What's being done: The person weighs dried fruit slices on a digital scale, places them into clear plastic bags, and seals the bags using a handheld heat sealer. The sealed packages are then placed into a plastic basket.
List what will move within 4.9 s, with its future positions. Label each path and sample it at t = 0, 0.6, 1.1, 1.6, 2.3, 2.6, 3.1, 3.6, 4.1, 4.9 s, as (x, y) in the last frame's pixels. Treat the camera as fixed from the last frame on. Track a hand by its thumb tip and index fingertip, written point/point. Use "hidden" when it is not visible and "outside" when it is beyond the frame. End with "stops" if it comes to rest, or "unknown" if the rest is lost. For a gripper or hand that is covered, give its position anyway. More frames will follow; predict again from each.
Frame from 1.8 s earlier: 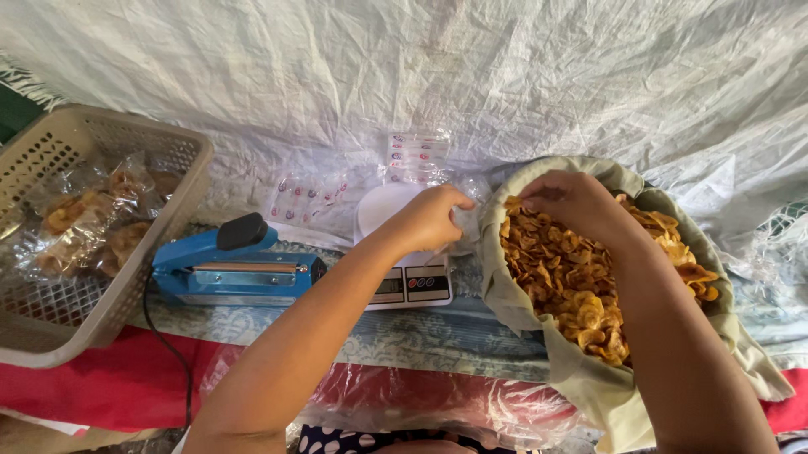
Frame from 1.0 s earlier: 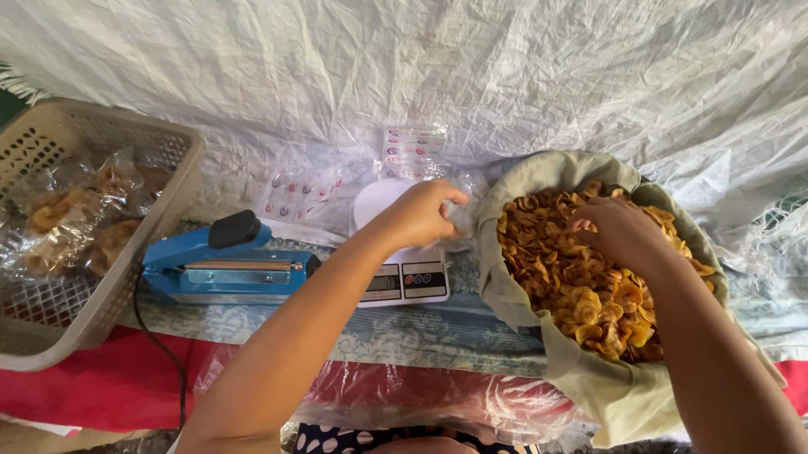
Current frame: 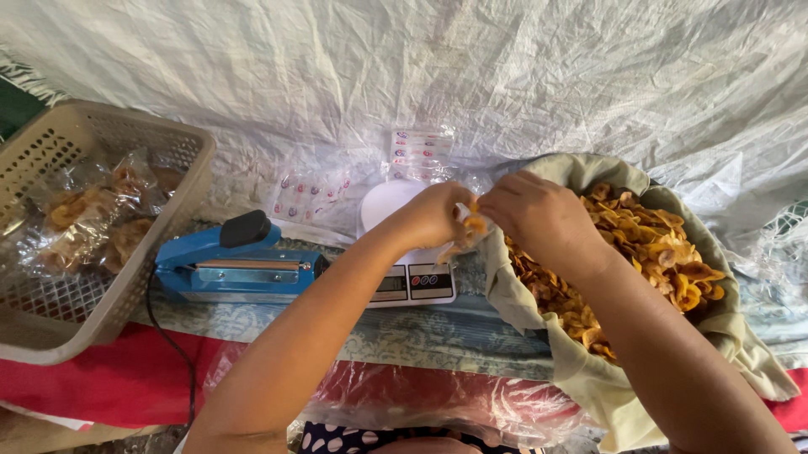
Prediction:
clear plastic bag of dried fruit slices: (463, 235) (447, 229) (458, 236) (457, 236) (466, 241) (462, 232) stops
left hand: (464, 243)/(474, 208) (442, 223)/(465, 195) (460, 237)/(479, 205) (462, 236)/(479, 203) (463, 239)/(481, 216) (453, 237)/(478, 210) (451, 239)/(473, 213) (461, 239)/(480, 207) (455, 236)/(476, 208) (453, 233)/(475, 209)
right hand: (486, 215)/(482, 205) (524, 204)/(514, 192) (550, 226)/(542, 218) (516, 226)/(514, 219) (492, 231)/(473, 213) (550, 226)/(545, 210) (584, 274)/(584, 239) (581, 283)/(584, 229) (565, 232)/(564, 202) (573, 243)/(575, 228)

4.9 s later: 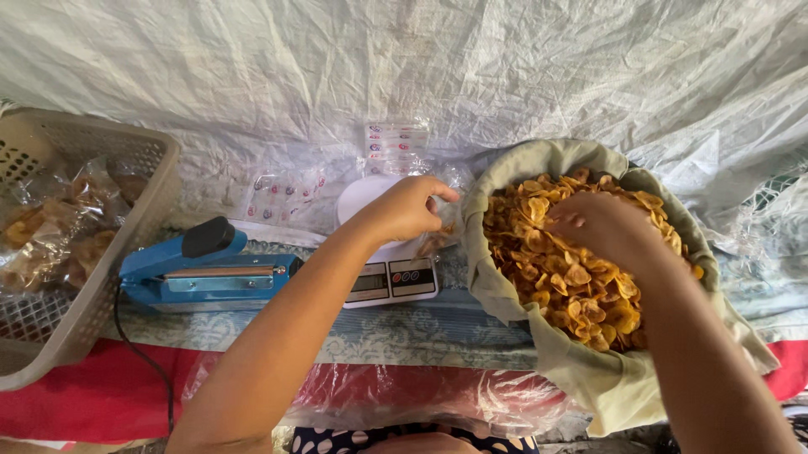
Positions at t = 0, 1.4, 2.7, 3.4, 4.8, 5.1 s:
dried fruit slice: hidden hidden (525, 207) (530, 195) (492, 203) (475, 188)
left hand: (433, 226)/(454, 200) (436, 230)/(459, 206) (436, 229)/(458, 201) (436, 229)/(456, 203) (452, 230)/(473, 209) (463, 198)/(464, 192)
right hand: (553, 229)/(554, 215) (536, 219)/(529, 211) (540, 201)/(524, 196) (550, 196)/(542, 193) (507, 196)/(498, 191) (488, 187)/(478, 186)

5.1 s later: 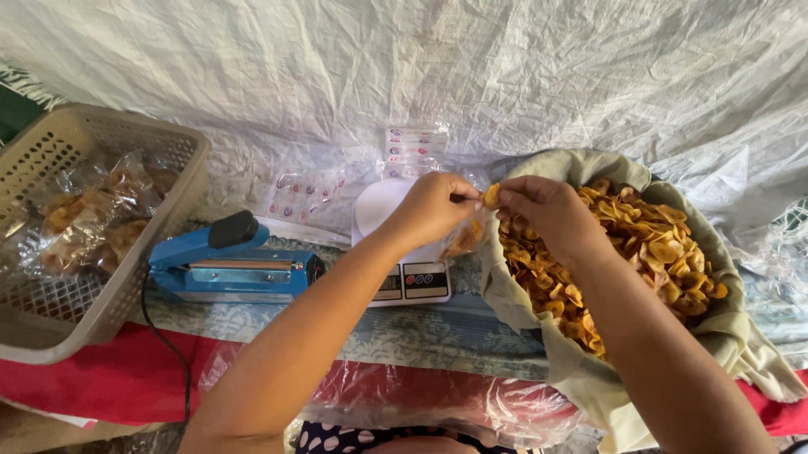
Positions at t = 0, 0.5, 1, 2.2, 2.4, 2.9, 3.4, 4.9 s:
clear plastic bag of dried fruit slices: (466, 232) (483, 228) (473, 230) (445, 223) (443, 216) (440, 225) stops
left hand: (479, 205)/(481, 199) (490, 203)/(488, 199) (484, 203)/(481, 198) (439, 206)/(461, 192) (444, 202)/(459, 190) (442, 213)/(459, 199) (435, 211)/(453, 197) (434, 216)/(449, 201)
right hand: (506, 195)/(495, 193) (502, 200)/(502, 172) (517, 178)/(504, 176) (534, 222)/(530, 213) (550, 239)/(561, 216) (576, 212)/(563, 209) (572, 200)/(557, 200) (467, 216)/(445, 207)

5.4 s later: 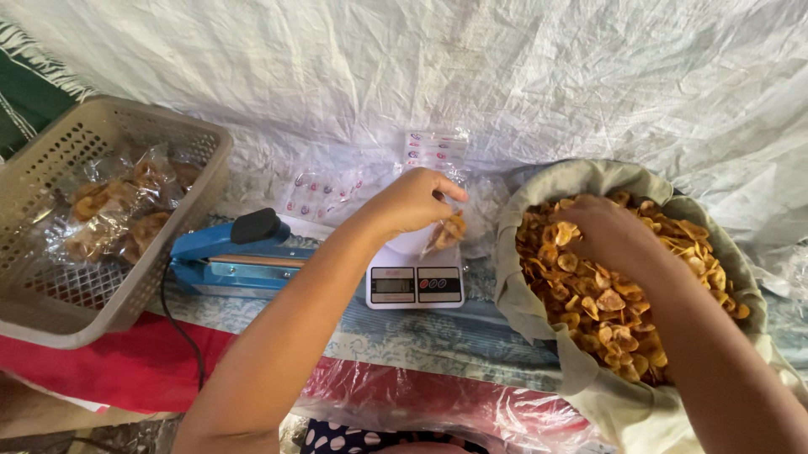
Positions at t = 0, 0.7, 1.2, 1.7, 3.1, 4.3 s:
clear plastic bag of dried fruit slices: (447, 227) (470, 237) (461, 229) (475, 239) (449, 233) (444, 234)
dried fruit slice: (563, 233) (482, 223) hidden hidden hidden hidden
left hand: (444, 213)/(464, 198) (462, 224)/(481, 211) (456, 219)/(473, 204) (466, 227)/(482, 211) (451, 219)/(464, 205) (428, 210)/(438, 211)
right hand: (567, 246)/(551, 216) (500, 225)/(483, 205) (556, 252)/(552, 242) (502, 229)/(491, 210) (534, 238)/(534, 234) (469, 226)/(463, 224)

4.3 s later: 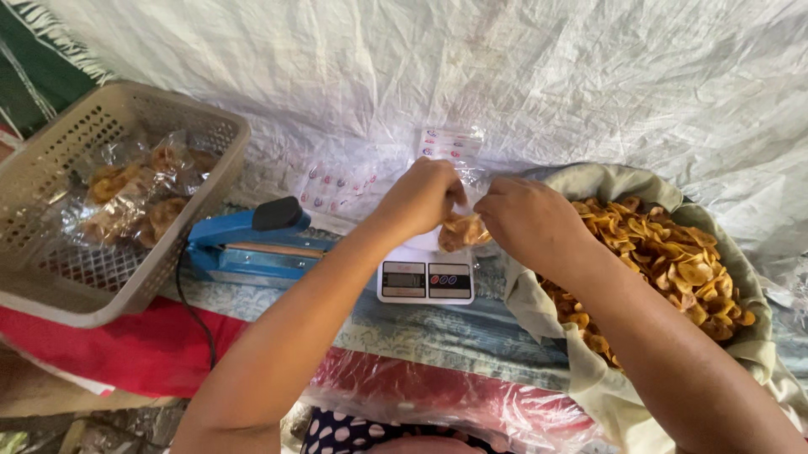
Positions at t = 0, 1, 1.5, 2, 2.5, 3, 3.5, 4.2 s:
clear plastic bag of dried fruit slices: (463, 224) (442, 201) (439, 209) (441, 202) (463, 213) (460, 205) (450, 175) (433, 205)
left hand: (447, 200)/(457, 202) (434, 231)/(446, 223) (422, 223)/(432, 224) (451, 221)/(453, 210) (456, 193)/(467, 178) (449, 190)/(468, 176) (427, 169)/(445, 155) (420, 210)/(429, 210)
right hand: (490, 217)/(484, 215) (486, 238)/(455, 230) (518, 231)/(508, 223) (585, 252)/(577, 243) (588, 220)/(584, 210) (485, 194)/(483, 193) (473, 185)/(477, 193) (520, 203)/(506, 187)

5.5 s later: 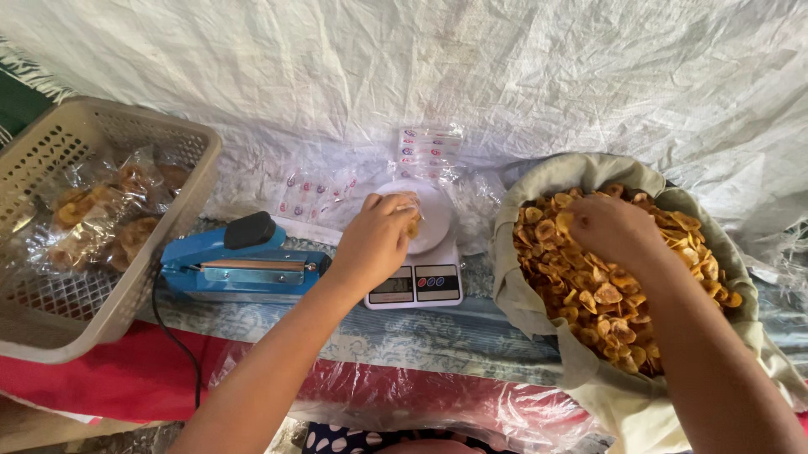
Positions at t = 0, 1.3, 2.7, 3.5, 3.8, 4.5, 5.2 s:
clear plastic bag of dried fruit slices: (410, 217) (402, 215) (422, 209) (423, 219) (436, 228) (433, 227) (405, 249)
left hand: (402, 233)/(415, 214) (373, 218)/(379, 211) (379, 215)/(377, 207) (389, 214)/(384, 213) (424, 240)/(434, 217) (415, 228)/(403, 221) (405, 236)/(402, 232)
right hand: (570, 224)/(568, 215) (436, 218)/(439, 209) (448, 216)/(458, 219) (458, 217)/(453, 217) (451, 216)/(454, 219) (466, 216)/(468, 215) (452, 248)/(444, 234)

